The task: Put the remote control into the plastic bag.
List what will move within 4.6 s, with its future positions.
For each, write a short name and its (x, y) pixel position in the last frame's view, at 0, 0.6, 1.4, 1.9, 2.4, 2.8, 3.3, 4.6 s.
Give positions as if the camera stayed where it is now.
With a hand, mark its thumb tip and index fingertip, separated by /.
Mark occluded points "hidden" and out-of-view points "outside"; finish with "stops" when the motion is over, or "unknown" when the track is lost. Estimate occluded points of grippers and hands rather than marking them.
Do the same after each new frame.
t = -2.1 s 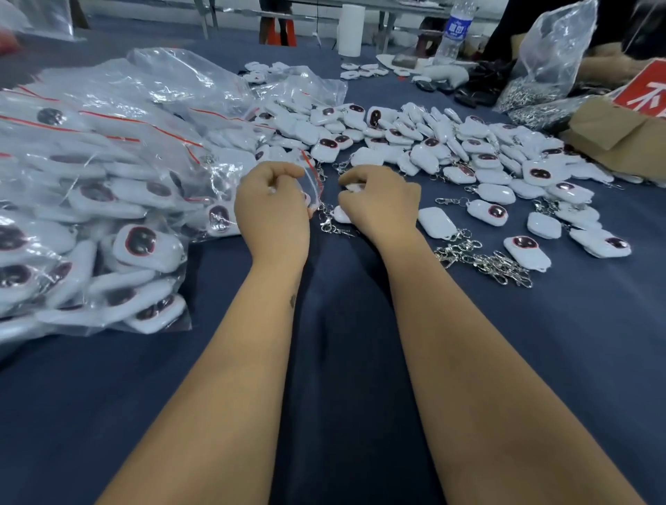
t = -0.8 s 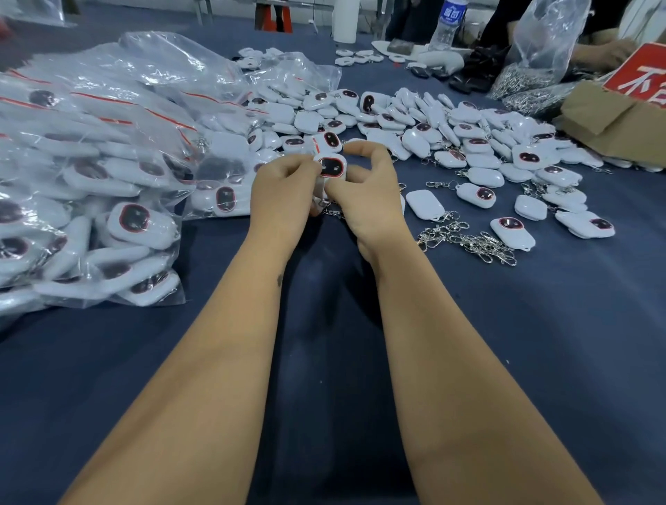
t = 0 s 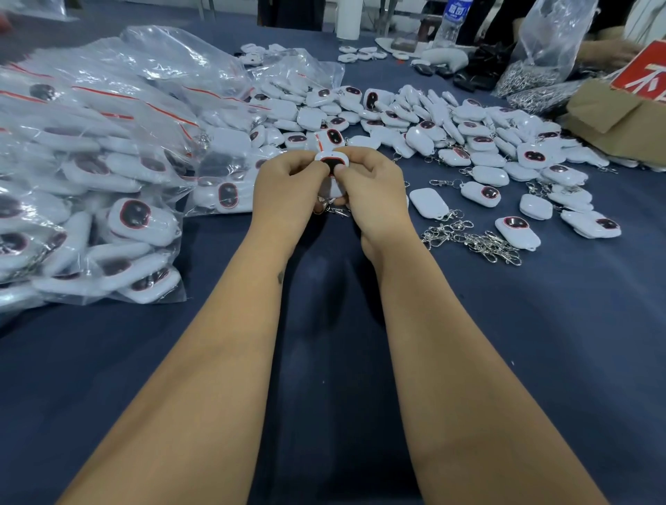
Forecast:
clear zip bag of white remotes: (239, 182) (238, 183) (224, 182) (235, 185) stops
white keychain remote with dark buttons: hidden hidden hidden (352, 175) (338, 159) (352, 155) (332, 150) (334, 169)
left hand: (323, 167)/(338, 163) (323, 162)/(335, 161) (303, 140)/(309, 129) (310, 173)/(334, 157) (313, 159)/(326, 143) (301, 160)/(323, 146) (315, 160)/(336, 160) (321, 165)/(331, 179)
right hand: (340, 173)/(330, 158) (332, 178)/(326, 160) (313, 187)/(299, 183) (361, 181)/(352, 166) (335, 164)/(334, 157) (332, 169)/(342, 172) (321, 170)/(318, 180) (331, 165)/(333, 171)

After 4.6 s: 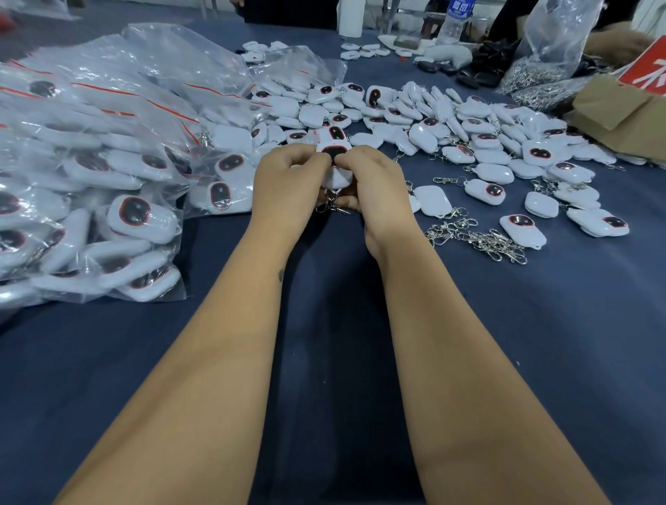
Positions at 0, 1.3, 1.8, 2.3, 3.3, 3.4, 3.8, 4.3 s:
white keychain remote with dark buttons: hidden hidden (356, 183) (356, 167) (347, 168) (345, 161) (343, 167) (339, 169)
left hand: (323, 162)/(333, 176) (309, 143)/(314, 134) (300, 172)/(327, 162) (310, 179)/(332, 176) (319, 171)/(327, 179) (321, 171)/(331, 181) (324, 164)/(334, 182) (325, 160)/(337, 164)
right hand: (333, 162)/(335, 168) (348, 171)/(333, 151) (366, 193)/(363, 173) (348, 172)/(345, 155) (330, 181)/(341, 158) (331, 178)/(333, 160) (345, 166)/(351, 176) (342, 170)/(337, 176)

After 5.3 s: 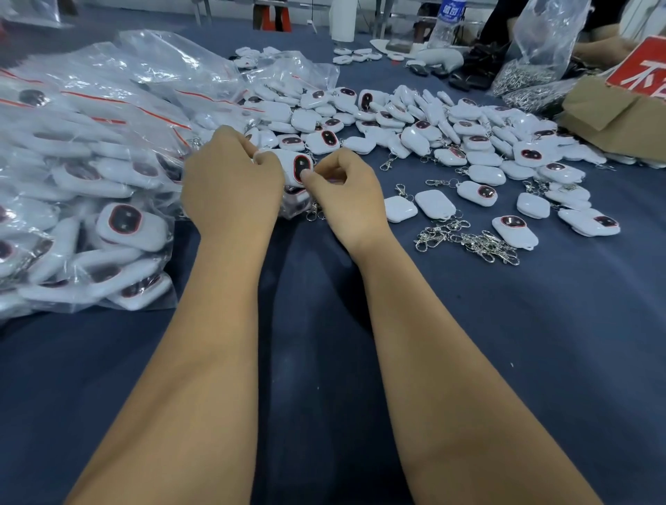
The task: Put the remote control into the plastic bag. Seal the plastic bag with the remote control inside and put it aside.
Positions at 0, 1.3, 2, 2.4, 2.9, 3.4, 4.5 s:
clear zip bag of white remotes: (289, 198) (281, 176) (316, 167) (318, 206) (316, 206) (315, 206) (317, 213)
left hand: (248, 149)/(246, 147) (266, 134)/(253, 143) (292, 111)/(305, 120) (286, 130)/(307, 146) (260, 121)/(287, 120) (272, 131)/(294, 141) (279, 145)/(285, 150)
right hand: (303, 171)/(311, 176) (264, 202)/(267, 180) (361, 124)/(368, 93) (361, 150)/(360, 144) (358, 148)/(359, 147) (358, 142)/(347, 145) (360, 154)/(355, 156)

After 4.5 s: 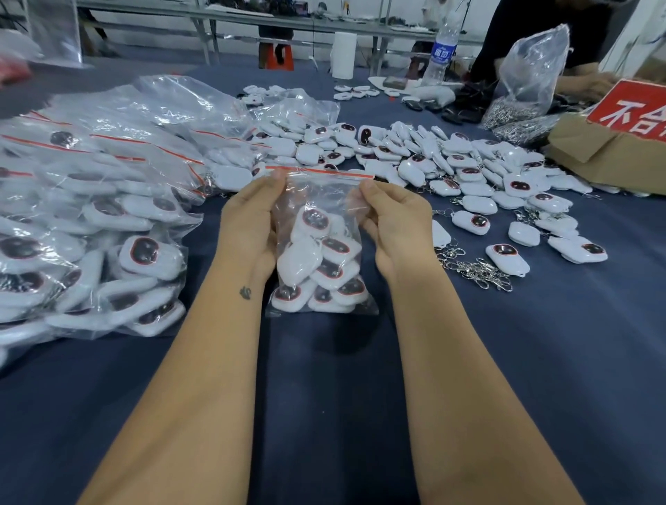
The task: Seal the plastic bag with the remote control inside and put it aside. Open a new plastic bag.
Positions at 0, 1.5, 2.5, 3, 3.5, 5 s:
clear zip bag of white remotes: (321, 242) (324, 242) (325, 245) (269, 212) (94, 121) (172, 138)
clear zip bag with red seal: hidden hidden hidden hidden (179, 136) (153, 139)
left hand: (286, 181)/(291, 185) (307, 183)/(310, 188) (292, 168)/(320, 185) (241, 163)/(250, 186) (2, 58)/outside (190, 175)/(176, 161)
right hand: (360, 188)/(356, 190) (324, 194)/(328, 193) (328, 190)/(340, 179) (299, 168)/(295, 185) (208, 164)/(201, 180) (165, 158)/(171, 163)

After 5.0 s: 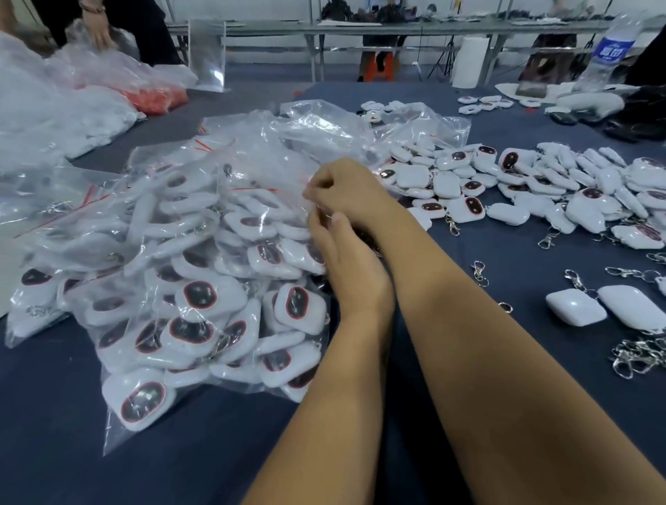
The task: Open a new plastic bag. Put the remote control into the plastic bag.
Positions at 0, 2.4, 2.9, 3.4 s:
clear zip bag with red seal: (297, 172) hidden hidden (425, 177)
heap of white keychain remotes: (578, 182) (541, 193) (553, 228) (552, 222)
right hand: (306, 192)/(308, 195) (508, 167)/(506, 177) unknown

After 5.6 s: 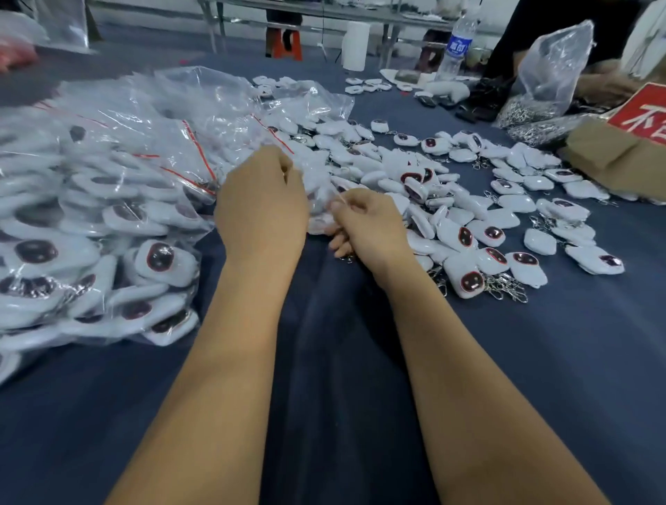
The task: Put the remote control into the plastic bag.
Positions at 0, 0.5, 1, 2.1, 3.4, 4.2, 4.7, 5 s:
clear zip bag with red seal: (312, 187) (297, 194) (288, 190) (299, 217) (307, 223) (300, 182) (295, 184) (277, 191)
white keychain remote with dark buttons: (353, 218) (353, 218) (330, 227) (323, 205) (328, 205) (351, 181) (315, 191) (280, 203)
left hand: (285, 159)/(285, 162) (272, 211)/(282, 186) (284, 223)/(303, 218) (303, 193)/(318, 194) (320, 191)/(333, 201) (304, 205)/(298, 169) (298, 177)/(312, 179) (254, 181)/(264, 200)
right hand: (332, 206)/(333, 216) (365, 212)/(349, 198) (309, 229)/(335, 237) (323, 215)/(313, 210) (327, 195)/(325, 201) (350, 181)/(347, 183) (307, 199)/(316, 222) (357, 210)/(340, 186)

